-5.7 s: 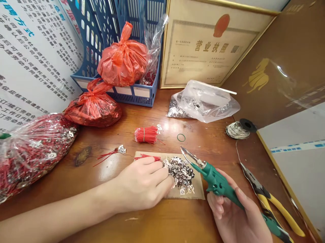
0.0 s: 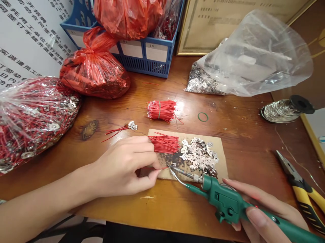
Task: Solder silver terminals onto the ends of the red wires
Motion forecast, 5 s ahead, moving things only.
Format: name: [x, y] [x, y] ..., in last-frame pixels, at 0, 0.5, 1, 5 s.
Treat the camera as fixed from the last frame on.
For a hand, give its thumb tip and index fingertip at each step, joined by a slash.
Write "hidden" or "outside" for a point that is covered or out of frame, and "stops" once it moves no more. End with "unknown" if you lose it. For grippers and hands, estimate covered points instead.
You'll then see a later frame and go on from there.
yellow-handled needle-nose pliers: [300, 184] [300, 184] [300, 184] [312, 191]
short red wire: [162, 169] [164, 169] [165, 158] hidden
left hand: [156, 165]/[154, 174] [157, 164]/[155, 173] [158, 156]/[163, 159] outside/[301, 213]

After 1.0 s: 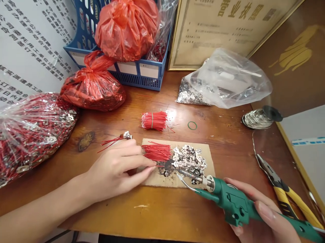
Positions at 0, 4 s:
left hand: [151, 164]/[156, 166] outside/[275, 210]

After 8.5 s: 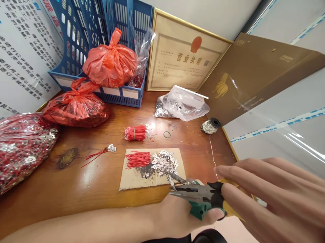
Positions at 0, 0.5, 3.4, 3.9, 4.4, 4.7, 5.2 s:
green soldering gun: [199, 205] [197, 203] [199, 197] stops
yellow-handled needle-nose pliers: hidden [211, 194] [210, 184] [210, 184] [209, 185] [209, 183] [206, 184]
left hand: [224, 219]/[217, 209] [223, 218]/[221, 205] [216, 205]/[218, 204] [215, 208]/[213, 202] [217, 206]/[214, 200] [217, 201]/[212, 201] [216, 204]/[210, 202]

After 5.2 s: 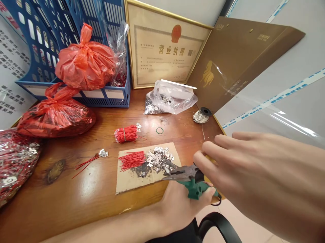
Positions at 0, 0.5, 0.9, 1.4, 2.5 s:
left hand: [212, 191]/[206, 189] [214, 191]/[210, 189] [216, 192]/[211, 186] [215, 195]/[210, 188] [211, 198]/[206, 197]
right hand: [218, 176]/[216, 180] [225, 179]/[186, 165] [219, 184]/[185, 164] [216, 182]/[192, 163] [216, 181]/[189, 165]

